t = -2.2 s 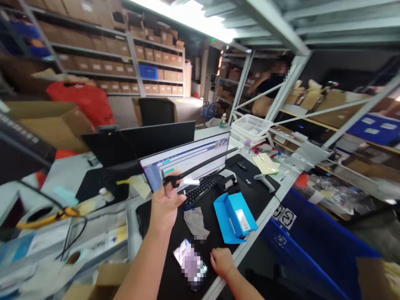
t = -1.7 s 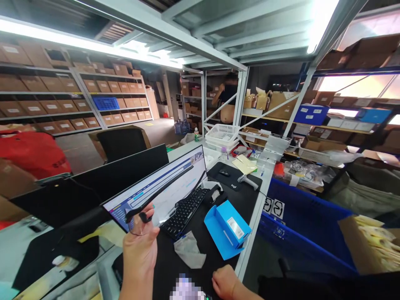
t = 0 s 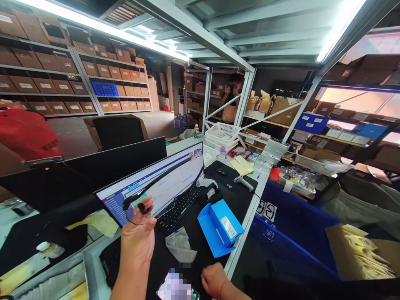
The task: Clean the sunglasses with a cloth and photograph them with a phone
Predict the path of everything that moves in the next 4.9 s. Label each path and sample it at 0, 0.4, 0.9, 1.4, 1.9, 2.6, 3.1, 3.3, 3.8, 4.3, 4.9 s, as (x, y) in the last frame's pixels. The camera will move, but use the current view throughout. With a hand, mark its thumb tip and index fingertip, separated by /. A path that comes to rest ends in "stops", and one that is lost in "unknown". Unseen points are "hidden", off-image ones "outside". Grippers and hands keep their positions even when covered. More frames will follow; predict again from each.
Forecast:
black-armed glasses: (154, 191) (156, 191) (149, 198) (172, 226) (166, 222) (151, 210) (153, 209) (156, 213) (172, 234) (173, 240) (193, 231)
smartphone: (177, 287) (177, 287) (177, 287) (177, 287) (173, 294) (191, 260) (202, 256) (200, 263) outside (171, 299) (171, 299)
left hand: (156, 214)/(148, 205) (157, 215)/(149, 206) (150, 226)/(150, 213) (157, 259)/(161, 236) (157, 254)/(159, 234) (147, 245)/(147, 228) (150, 244)/(146, 228) (152, 246)/(148, 229) (161, 259)/(157, 239) (161, 266)/(158, 242) (183, 254)/(180, 235)
right hand: (203, 279)/(205, 280) (203, 279)/(205, 280) (202, 283)/(206, 279) (203, 280)/(207, 279) outside/(189, 275) (199, 286)/(211, 239) (204, 284)/(221, 235) (202, 289)/(215, 242) outside/(178, 277) (191, 298)/(188, 269) (213, 229)/(208, 216)

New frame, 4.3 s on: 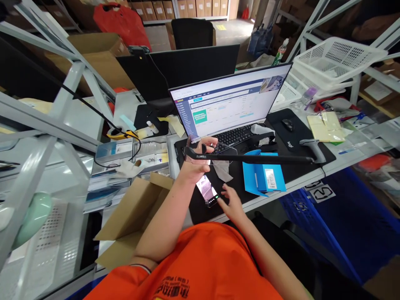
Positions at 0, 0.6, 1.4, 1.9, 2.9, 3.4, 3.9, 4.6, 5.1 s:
black-armed glasses: (224, 157) (247, 161) (235, 163) (241, 176) (235, 158) (235, 158) (233, 167) (229, 167) (227, 169)
left hand: (209, 171)/(210, 152) (230, 174)/(230, 157) (233, 174)/(232, 162) (231, 184)/(231, 178) (238, 161)/(227, 167) (239, 163)/(230, 166) (230, 168)/(229, 177) (222, 165)/(224, 171) (222, 170)/(221, 173)
right hand: (220, 198)/(223, 182) (268, 172)/(270, 156) (252, 178)/(253, 162) (255, 182)/(251, 176) (284, 125)/(287, 119) (284, 128)/(288, 120) (283, 142)/(286, 131) (285, 164)/(285, 154) (294, 144)/(298, 136)

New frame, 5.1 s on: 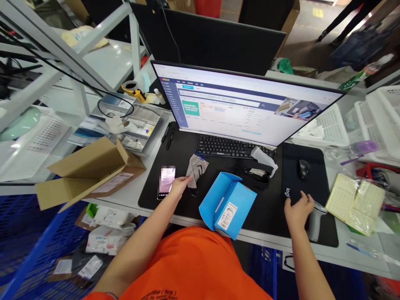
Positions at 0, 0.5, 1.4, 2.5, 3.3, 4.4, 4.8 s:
left hand: (190, 175)/(190, 177) (191, 177)/(188, 177) (227, 210)/(210, 185) (223, 205)/(221, 199) (224, 210)/(222, 197) stops
right hand: (287, 198)/(300, 191) (294, 185)/(304, 178) unknown

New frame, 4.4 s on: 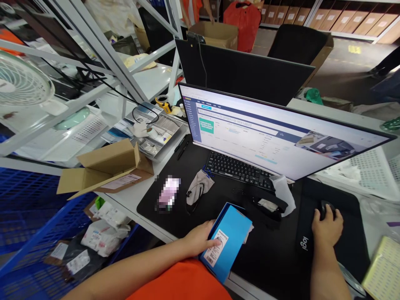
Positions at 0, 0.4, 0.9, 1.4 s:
gray barcode scanner: (351, 282) (351, 282) (347, 292) outside
right hand: (316, 210)/(327, 205) (317, 209)/(327, 205) (326, 252)/(368, 260) (328, 276)/(331, 280)

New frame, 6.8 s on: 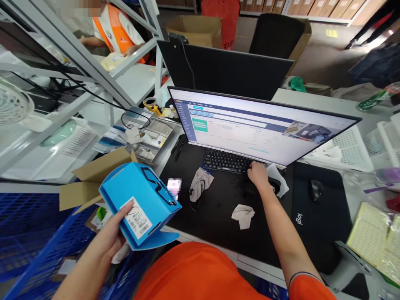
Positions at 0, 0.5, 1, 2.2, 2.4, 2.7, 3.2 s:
blue glasses box: hidden (165, 166) (167, 152) (168, 156) stops
right hand: (251, 169)/(250, 167) (267, 203)/(265, 198) (274, 227)/(273, 223) (308, 190)/(316, 184) stops

